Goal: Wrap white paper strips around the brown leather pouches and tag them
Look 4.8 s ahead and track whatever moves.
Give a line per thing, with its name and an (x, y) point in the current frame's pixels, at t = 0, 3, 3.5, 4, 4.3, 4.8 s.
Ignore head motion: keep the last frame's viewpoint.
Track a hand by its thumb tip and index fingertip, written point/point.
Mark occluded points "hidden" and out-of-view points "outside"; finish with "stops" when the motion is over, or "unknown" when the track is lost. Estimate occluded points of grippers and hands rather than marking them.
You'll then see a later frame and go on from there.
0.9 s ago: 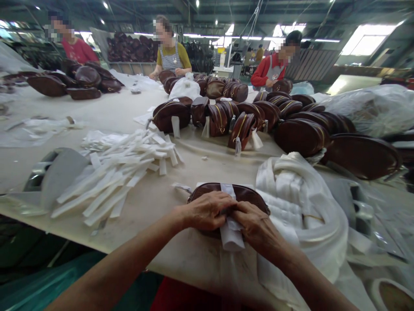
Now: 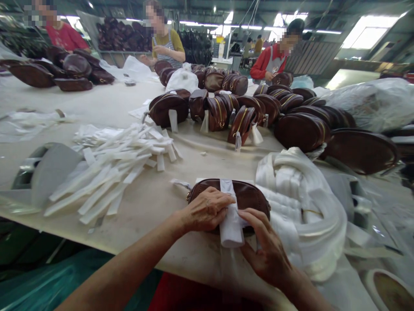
brown oval leather pouch: (229, 203) (233, 197) (235, 201) (237, 210) (236, 208) (236, 204)
long white paper strip: hidden hidden hidden (336, 305) (245, 253) (222, 257)
right hand: (249, 239)/(241, 217) outside unknown

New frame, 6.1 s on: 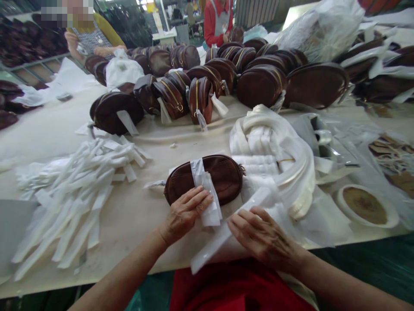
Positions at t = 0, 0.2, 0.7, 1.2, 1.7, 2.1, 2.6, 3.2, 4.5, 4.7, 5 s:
folded white paper wrap: (207, 194) (207, 194) (208, 194) (208, 194) (202, 187) (203, 187) (204, 188) (210, 198) (204, 194) (200, 186) (202, 187)
long white paper strip: (230, 227) (267, 260) (221, 207) (223, 203) (220, 207) stops
left hand: (201, 206)/(213, 199) (200, 205)/(215, 198) (200, 204)/(212, 196) (202, 211)/(215, 197) (202, 210)/(212, 199) (199, 217)/(209, 202) (212, 209)/(210, 206) (210, 208)/(212, 205) (208, 209)/(211, 204) (201, 211)/(211, 204) (202, 216)/(209, 206)
right hand: (243, 232)/(229, 226) (278, 235)/(270, 224) (213, 215)/(218, 215) (206, 208)/(211, 217) (223, 216)/(205, 216) (221, 214)/(210, 214) (226, 214)/(212, 215) (233, 231)/(219, 224) (221, 231)/(213, 239) (206, 193)/(202, 202) (201, 175)/(199, 183)

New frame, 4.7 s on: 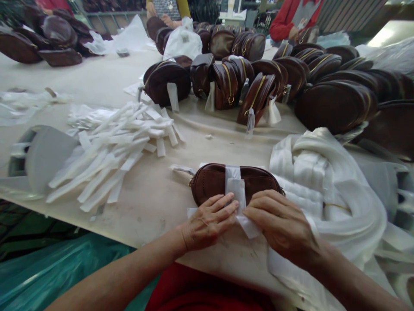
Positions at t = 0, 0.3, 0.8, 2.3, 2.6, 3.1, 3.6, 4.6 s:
brown oval leather pouch: (237, 188) (236, 191) (236, 190) (230, 191) (222, 190) (220, 188) (220, 188) (238, 192)
folded white paper wrap: (237, 196) (238, 198) (237, 195) (235, 197) (230, 195) (229, 193) (228, 194) (242, 196)
left hand: (226, 221)/(238, 218) (224, 226)/(235, 219) (231, 221)/(238, 211) (237, 206)/(240, 196) (236, 204)/(240, 196) (237, 206)/(240, 198) (240, 208)/(242, 200) (234, 210)/(240, 195)
right hand: (254, 214)/(243, 221) (240, 184)/(235, 191) (236, 183)/(232, 188) (412, 207)/(403, 204) outside outside outside (235, 174)/(239, 178)

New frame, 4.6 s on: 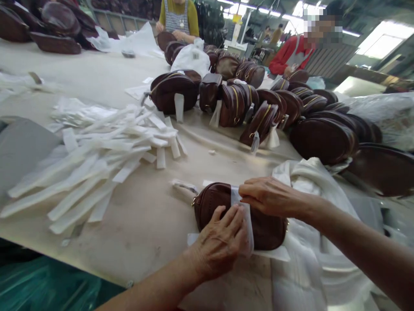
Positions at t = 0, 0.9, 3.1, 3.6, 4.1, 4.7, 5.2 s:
brown oval leather pouch: (241, 216) (239, 216) (228, 190) stops
folded white paper wrap: (244, 220) (243, 221) (232, 190) stops
brown cardboard tag with string: hidden hidden outside outside hidden outside (310, 279)
right hand: (244, 199)/(247, 203) (250, 198)/(238, 199) outside outside unknown

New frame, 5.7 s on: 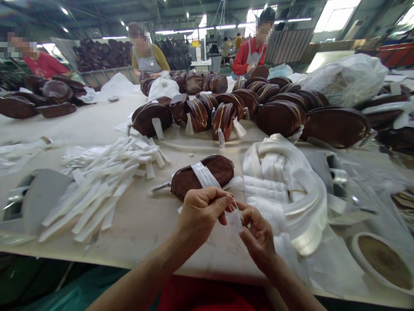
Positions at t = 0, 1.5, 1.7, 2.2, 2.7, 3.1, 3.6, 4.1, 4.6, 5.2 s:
brown cardboard tag with string: (239, 219) hidden (195, 222) (179, 206) (174, 193) (175, 193) (172, 194) stops
left hand: (234, 198)/(234, 207) (189, 220)/(193, 222) (189, 221)/(192, 221) (168, 199)/(169, 196) (168, 195)/(173, 189) (169, 194)/(174, 188) (169, 194)/(174, 189) (167, 194)/(176, 186) (170, 192)/(174, 191) (171, 198)/(174, 194)
right hand: (239, 226)/(245, 230) (201, 224)/(196, 215) (191, 218)/(188, 212) (177, 210)/(181, 214) (172, 194)/(180, 199) stops

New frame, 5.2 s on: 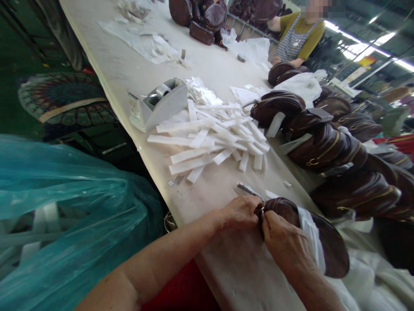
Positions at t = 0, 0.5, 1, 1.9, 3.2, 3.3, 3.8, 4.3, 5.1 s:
brown cardboard tag with string: (262, 213) (262, 214) (262, 212) (260, 211) (264, 240) (255, 233) (253, 231) (252, 230) (251, 224)
left hand: (258, 215)/(262, 214) (257, 208)/(261, 208) (258, 211)/(262, 211) (257, 208)/(263, 207) (247, 195)/(252, 195) (248, 193)/(252, 193) (248, 191)/(251, 192) (253, 197)/(255, 193) (259, 193)/(257, 196)
right hand: (267, 220)/(267, 227) (267, 221)/(266, 228) (266, 219)/(267, 227) (264, 219)/(262, 225) (266, 210)/(263, 208) (267, 206)/(263, 206) (260, 204)/(258, 208) (262, 204)/(258, 204) (266, 214)/(262, 213)

